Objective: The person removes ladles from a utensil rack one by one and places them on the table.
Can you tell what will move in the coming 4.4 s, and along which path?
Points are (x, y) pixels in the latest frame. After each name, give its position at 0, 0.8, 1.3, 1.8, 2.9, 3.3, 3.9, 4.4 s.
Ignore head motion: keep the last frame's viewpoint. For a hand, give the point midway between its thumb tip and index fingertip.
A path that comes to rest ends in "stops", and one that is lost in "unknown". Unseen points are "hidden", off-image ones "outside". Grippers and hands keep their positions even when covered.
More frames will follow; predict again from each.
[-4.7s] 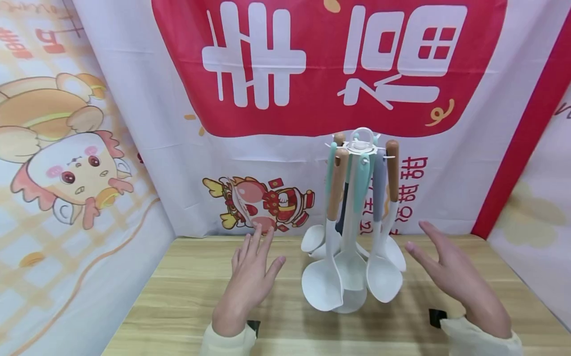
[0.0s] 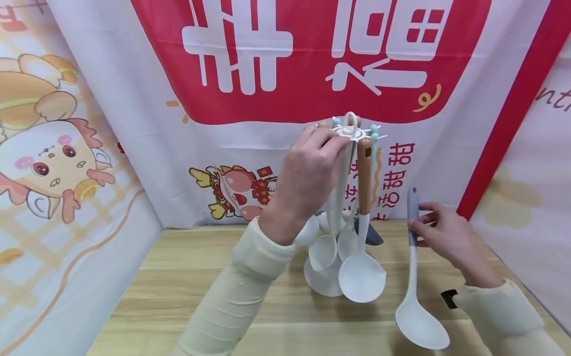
white ladle with gray-blue handle: (413, 272) (391, 286) hidden hidden (382, 305) stops
large white spouted ladle with wooden handle: (363, 225) (363, 225) (363, 225) (363, 225) (350, 219) (350, 217) (345, 216) (345, 216)
left hand: (344, 144) (333, 144) (332, 144) (334, 145) (322, 186) (325, 197) (331, 206) (333, 208)
right hand: (406, 214) (373, 243) unknown

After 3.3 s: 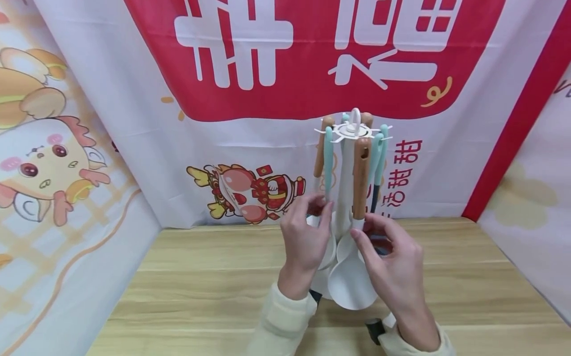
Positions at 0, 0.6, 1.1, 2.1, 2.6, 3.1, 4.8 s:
large white spouted ladle with wooden handle: (358, 227) (354, 227) (353, 227) (362, 231) (426, 227) (448, 231) (437, 289)
left hand: (328, 199) (334, 208) stops
right hand: (353, 224) (353, 226) (349, 227) (357, 227) (425, 218) (444, 204) (412, 238)

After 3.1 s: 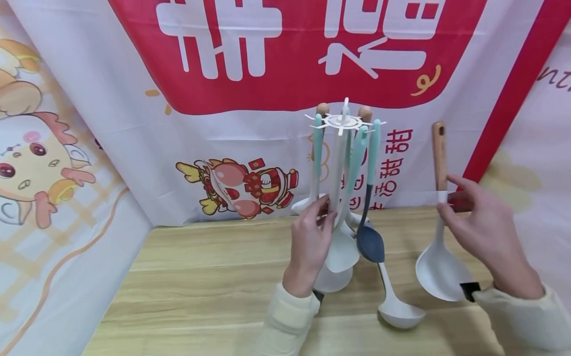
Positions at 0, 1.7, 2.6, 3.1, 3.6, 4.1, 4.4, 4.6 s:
large white spouted ladle with wooden handle: (441, 218) (429, 275) hidden hidden hidden hidden (406, 258) (406, 258)
large white ladle with mint handle: (346, 205) (346, 205) (342, 206) (342, 205) (345, 210) (353, 213) (393, 211) (425, 214)
right hand: (436, 192) (404, 227) (346, 156) (346, 153) (350, 154) (357, 153) (398, 146) (419, 151)

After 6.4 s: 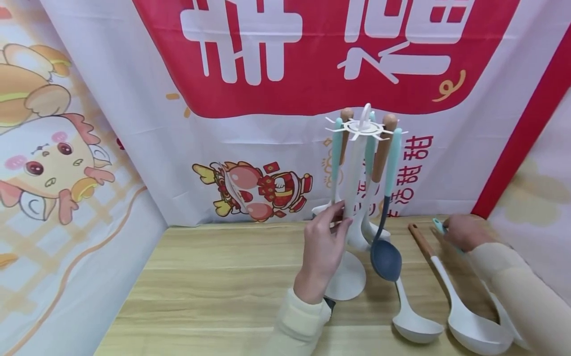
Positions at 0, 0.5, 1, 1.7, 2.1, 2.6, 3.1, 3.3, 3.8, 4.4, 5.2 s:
dark navy ladle with mint handle: (386, 206) (386, 206) (386, 206) (387, 209) (381, 215) (374, 220) (373, 224) (372, 224) (383, 227) (468, 221) (523, 226)

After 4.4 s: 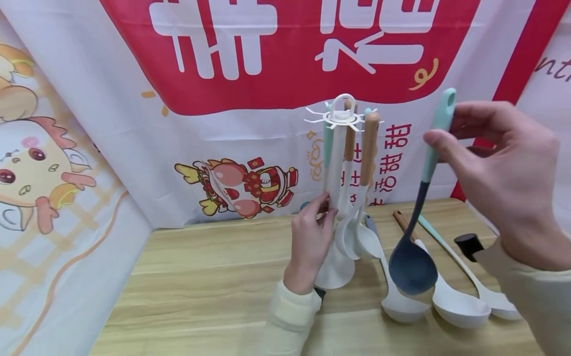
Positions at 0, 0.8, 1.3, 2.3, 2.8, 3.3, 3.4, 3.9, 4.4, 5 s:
dark navy ladle with mint handle: (422, 196) (489, 204) (517, 234) hidden hidden (439, 217) (488, 259) stops
left hand: (329, 200) (330, 200) (330, 200) (331, 200) (330, 200) (330, 200) (330, 200) (330, 200) (330, 201) (316, 195)
right hand: (433, 122) (463, 141) (478, 176) unknown

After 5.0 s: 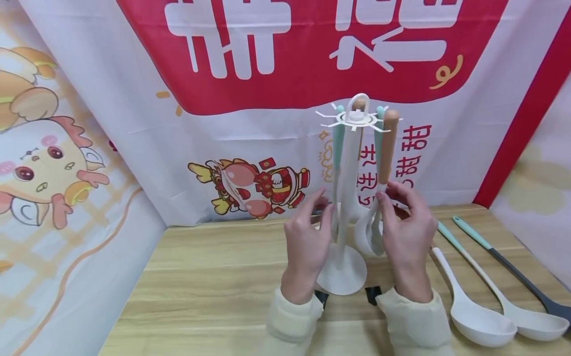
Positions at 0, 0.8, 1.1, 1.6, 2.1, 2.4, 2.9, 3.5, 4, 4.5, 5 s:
small white ladle with mint handle: (335, 183) (335, 183) (331, 190) (327, 193) (329, 203) (329, 203) (324, 206) (296, 220) (285, 260) (297, 280) (302, 281)
left hand: (327, 197) (317, 180) (326, 147) (325, 154) (330, 169) (330, 170) (325, 164) (294, 176) (280, 213) (294, 237) (297, 241)
right hand: (379, 186) (343, 193) (340, 195) stops

